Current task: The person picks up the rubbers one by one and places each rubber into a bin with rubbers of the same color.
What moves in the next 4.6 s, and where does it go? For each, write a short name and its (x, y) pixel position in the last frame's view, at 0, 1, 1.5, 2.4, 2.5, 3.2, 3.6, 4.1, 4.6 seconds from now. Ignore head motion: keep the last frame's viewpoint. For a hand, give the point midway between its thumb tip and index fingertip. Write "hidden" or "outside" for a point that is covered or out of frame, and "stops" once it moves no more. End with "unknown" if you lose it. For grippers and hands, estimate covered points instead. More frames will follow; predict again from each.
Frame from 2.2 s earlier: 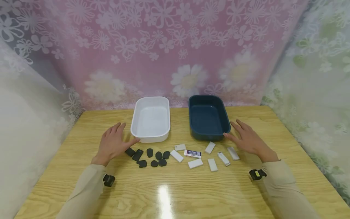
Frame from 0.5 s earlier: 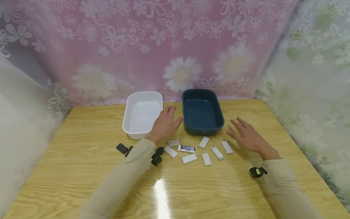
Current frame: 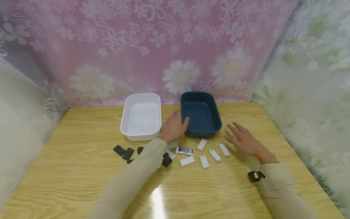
white rectangular eraser: (224, 150) (224, 150) (224, 148) (230, 126) (230, 121) (204, 113) (198, 114) (196, 119) (197, 118)
right hand: (231, 131) (230, 141) (227, 150) (232, 128) (232, 123) (208, 114) (202, 115) (201, 116) (213, 119)

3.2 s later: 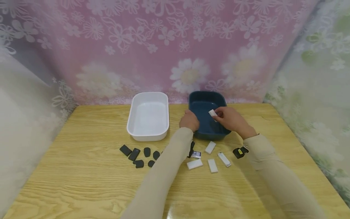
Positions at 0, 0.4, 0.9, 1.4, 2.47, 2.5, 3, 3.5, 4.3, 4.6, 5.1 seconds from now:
white rectangular eraser: (213, 114) (207, 115) (205, 120) stops
white eraser with printed edge: (224, 159) (224, 159) (224, 159) (224, 159) (223, 156) (223, 156) (222, 151) (220, 125) (205, 124) (204, 124) (205, 126)
right hand: (217, 115) (211, 116) (209, 117) (223, 121) (228, 160) (228, 160) (226, 153) (223, 129) (209, 124) (209, 124) (214, 123)

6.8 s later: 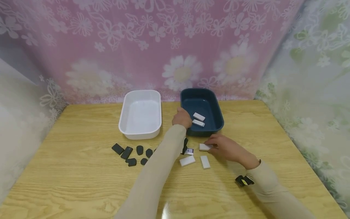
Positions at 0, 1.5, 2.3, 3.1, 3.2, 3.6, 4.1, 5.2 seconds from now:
white rectangular eraser: (205, 147) (205, 113) (202, 118) (208, 120) stops
left hand: (189, 117) (188, 117) (188, 117) (188, 116) (188, 117) (188, 116) (188, 116) (180, 130)
right hand: (210, 147) (211, 115) (208, 118) (218, 104) stops

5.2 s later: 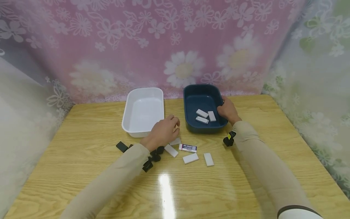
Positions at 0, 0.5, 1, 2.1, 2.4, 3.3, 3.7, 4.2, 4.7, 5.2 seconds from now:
worn off-white eraser: (176, 142) (178, 142) (179, 139) (200, 113) (198, 115) (193, 121) stops
left hand: (182, 128) (181, 142) (180, 139) (204, 113) (203, 118) (199, 116) (187, 135) (178, 151) (178, 151) (179, 147)

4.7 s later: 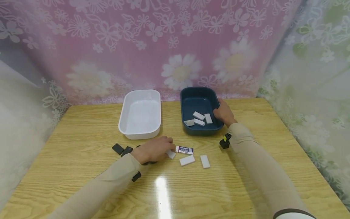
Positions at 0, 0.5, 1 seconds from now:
white rectangular eraser: (171, 154) (172, 149) (178, 128)
left hand: (175, 153) (176, 149) (180, 129)

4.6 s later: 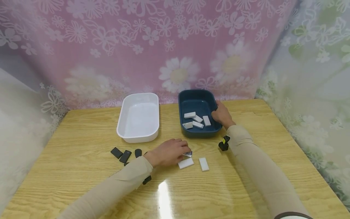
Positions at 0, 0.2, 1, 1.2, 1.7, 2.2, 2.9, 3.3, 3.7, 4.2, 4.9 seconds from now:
white eraser in blue printed sleeve: (187, 154) (187, 154) (189, 151) (190, 146) (195, 129) (200, 118) (199, 118) (200, 119) (196, 119) stops
left hand: (191, 154) (191, 153) (193, 151) (194, 145) (197, 130) (203, 119) (199, 119) (198, 122) (200, 119) (191, 144) (193, 163)

